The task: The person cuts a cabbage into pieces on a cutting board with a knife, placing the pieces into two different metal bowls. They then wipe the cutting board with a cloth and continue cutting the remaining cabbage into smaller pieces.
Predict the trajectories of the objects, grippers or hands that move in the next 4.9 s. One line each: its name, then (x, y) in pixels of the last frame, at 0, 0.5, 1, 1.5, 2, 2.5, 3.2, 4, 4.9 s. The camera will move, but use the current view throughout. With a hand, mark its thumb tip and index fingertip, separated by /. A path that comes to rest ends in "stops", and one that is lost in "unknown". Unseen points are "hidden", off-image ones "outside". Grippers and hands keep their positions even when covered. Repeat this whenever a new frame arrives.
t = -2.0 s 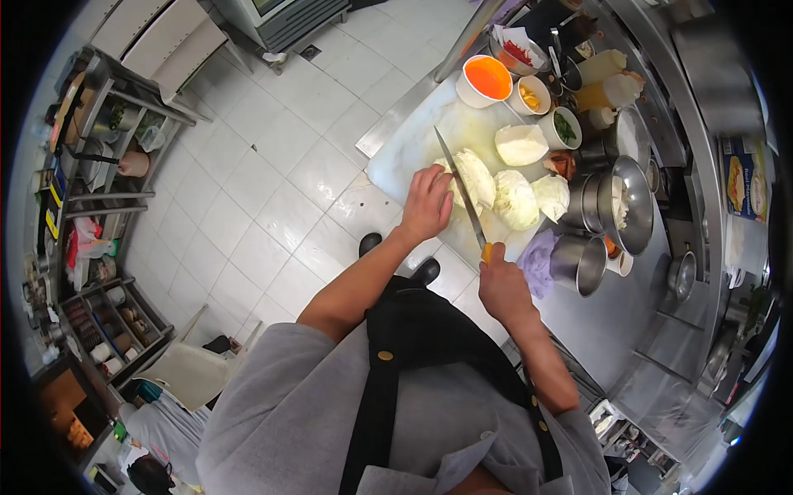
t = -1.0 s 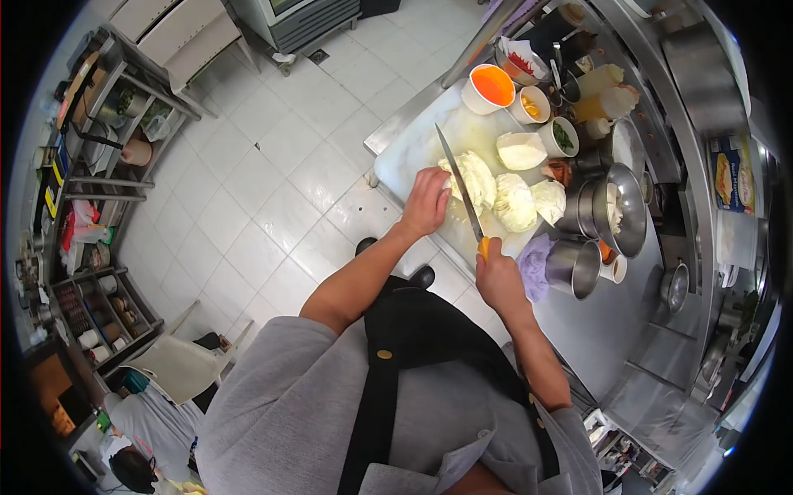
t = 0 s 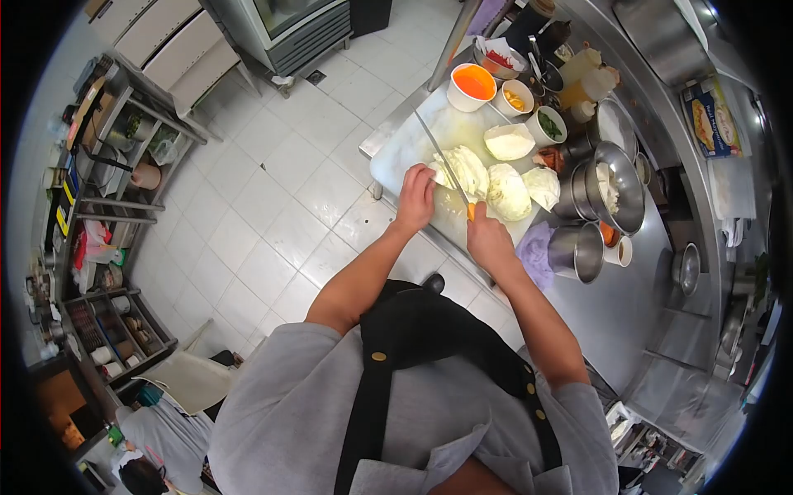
knife with orange handle: (456, 183) (453, 191) (445, 184) (527, 155) (525, 166) stops
cabbage wedge: (458, 171) (459, 174) (461, 171) (468, 174) (466, 169) (456, 165) (574, 222) (584, 247) (583, 254)
left hand: (433, 185)/(434, 173) (432, 183)/(434, 175) (432, 180)/(434, 170) (437, 195)/(443, 166) (441, 193)/(450, 144) (441, 179)/(466, 144) (568, 226)/(594, 211) (589, 259)/(591, 253) (418, 214)/(432, 227)
right hand: (470, 226)/(479, 216) (476, 236)/(481, 226) (462, 219)/(467, 209) (546, 195)/(553, 174) (469, 208)/(489, 175) (457, 186)/(471, 150) (577, 239)/(591, 220) (603, 263)/(604, 252) (454, 218)/(453, 196)

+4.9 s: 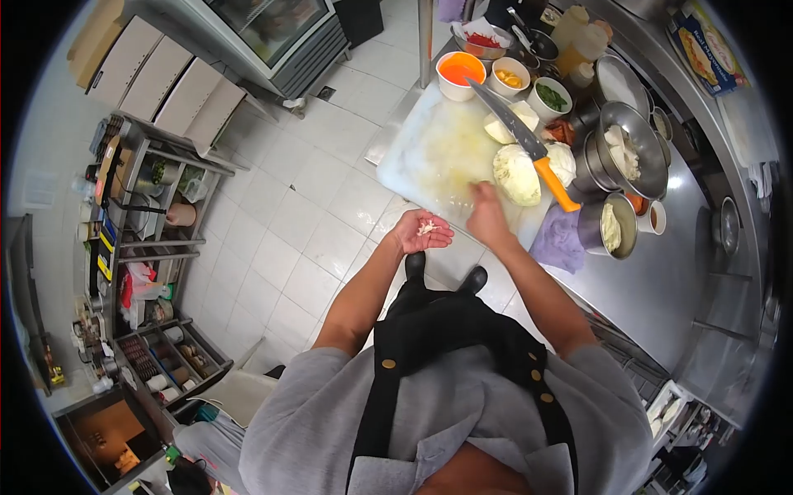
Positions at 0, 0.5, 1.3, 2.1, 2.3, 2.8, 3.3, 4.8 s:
knife with orange handle: (528, 141) (528, 141) (528, 141) (546, 148) (548, 166) (524, 204) (531, 207) (503, 179)
cabbage wedge: (517, 174) (517, 174) (517, 174) (505, 177) (478, 171) (480, 182) (491, 181) (491, 173)
left hand: (431, 213)/(446, 224) (425, 213)/(437, 216) (633, 197)/(632, 207) (538, 185)/(501, 155) (484, 175)/(458, 155) (478, 182)/(485, 159) (494, 182)/(495, 168) (485, 163)/(491, 154)
right hand: (466, 212)/(461, 190) (425, 228)/(417, 211) (631, 231)/(637, 219) (555, 182)/(552, 159) (554, 200)/(550, 177) (537, 249)/(541, 239) (542, 252)/(547, 236) (519, 220)/(527, 209)

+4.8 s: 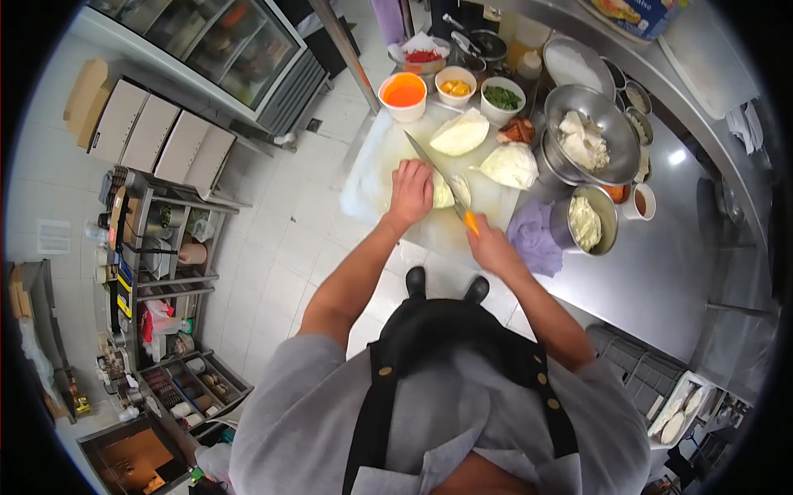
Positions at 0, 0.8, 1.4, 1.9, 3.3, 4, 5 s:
knife with orange handle: (451, 193) (458, 211) (448, 197) (461, 211) (446, 211) (434, 197) (428, 198)
right hand: (471, 232)/(480, 219) (487, 267)/(497, 252) (468, 240)/(477, 227) (484, 266)/(495, 255) (469, 267)/(483, 257) (452, 233)/(463, 222) (456, 245)/(468, 234)

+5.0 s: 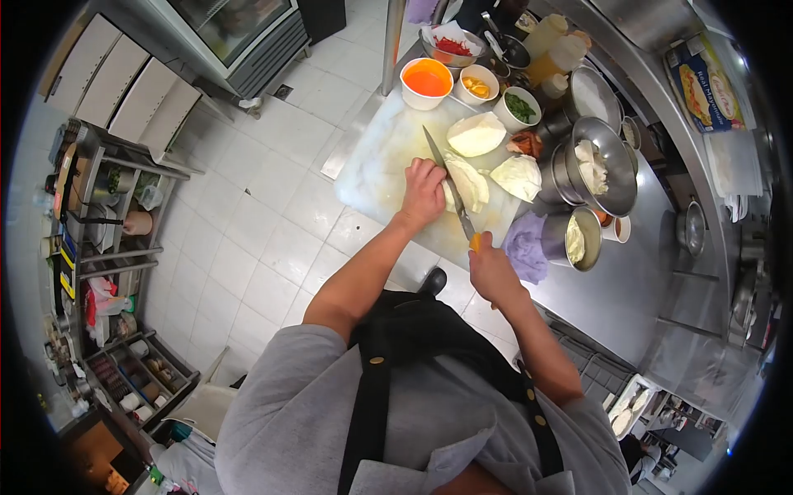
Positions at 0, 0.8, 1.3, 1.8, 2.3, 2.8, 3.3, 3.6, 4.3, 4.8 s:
knife with orange handle: (458, 203) (464, 213) (463, 206) (446, 190) (461, 204) (443, 188) (457, 200) (454, 205) (439, 193) (537, 264)
left hand: (437, 183)/(445, 176) (426, 192)/(426, 179) (427, 192)/(425, 179) (428, 192)/(426, 181) (426, 193)/(421, 183) (425, 194)/(421, 184) (422, 197)/(419, 185) (424, 196)/(418, 184) (428, 196)/(424, 185) (428, 208)/(426, 189)
right hand: (471, 253)/(483, 242) (478, 270)/(491, 260) (483, 264)/(494, 252) (459, 233)/(469, 222) (480, 259)/(492, 248) (461, 233)/(470, 222) (479, 257)/(490, 245) (476, 257)/(486, 245) (457, 235)/(465, 225) (555, 304)/(569, 288)

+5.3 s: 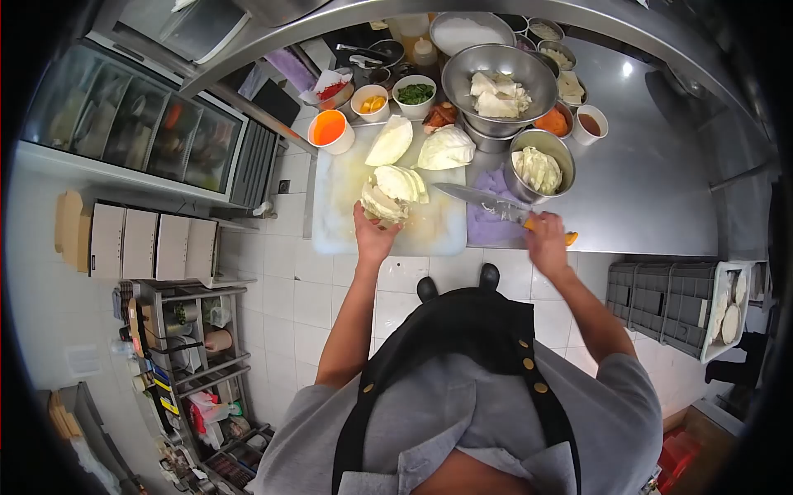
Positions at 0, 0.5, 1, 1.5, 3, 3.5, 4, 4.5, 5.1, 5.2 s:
cabbage wedge: (390, 193) (385, 187) (387, 191) (387, 190) (394, 171) (575, 175) (575, 173) (567, 177) (557, 170) (557, 170)
left hand: (399, 224)/(360, 200) (406, 216)/(359, 186) (392, 221)/(354, 183) (393, 221)/(353, 182) (399, 196)/(375, 155) (576, 206)/(557, 151) (568, 186)/(557, 145) (572, 178)/(583, 161) (438, 205)/(434, 192) (442, 191)/(437, 182)
right hand: (527, 234)/(530, 212) (402, 201)/(396, 162) (451, 193)/(451, 160) (572, 180)/(577, 175) (394, 189)/(394, 150) (583, 197)/(578, 155) (591, 180)/(596, 148) (592, 204)/(591, 198) (589, 214)/(590, 214) (593, 206)/(594, 204)

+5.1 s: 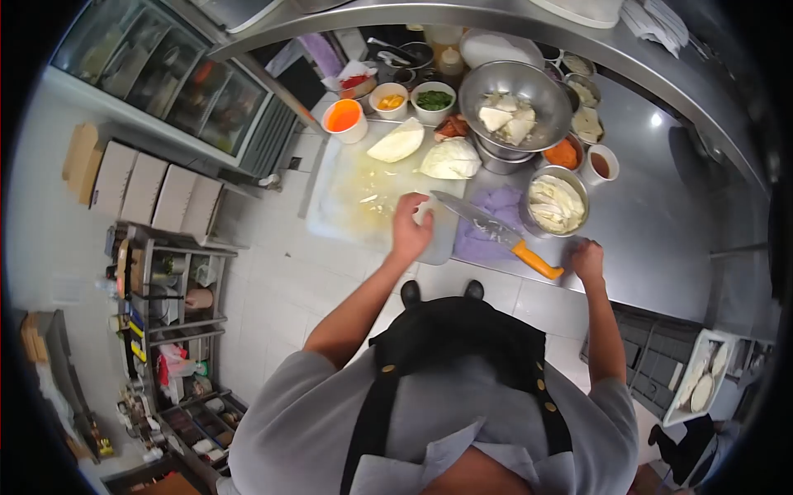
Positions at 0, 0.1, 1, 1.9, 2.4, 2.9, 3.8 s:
wide steel mixing bowl: (514, 108) (514, 108) (514, 108) (322, 234) (354, 281) (346, 278) (345, 277)
left hand: (429, 211)/(428, 198) (436, 199)/(434, 189) (382, 185)/(377, 169) (292, 276)/(294, 272) (341, 314)/(341, 314) (333, 307)/(332, 309) (333, 307)/(333, 308)
right hand: (580, 253)/(581, 253) (586, 246)/(587, 244) (416, 213)/(410, 193) (397, 219)/(404, 193) (365, 249)/(365, 216) (338, 266)/(336, 234) (349, 221)/(357, 188)

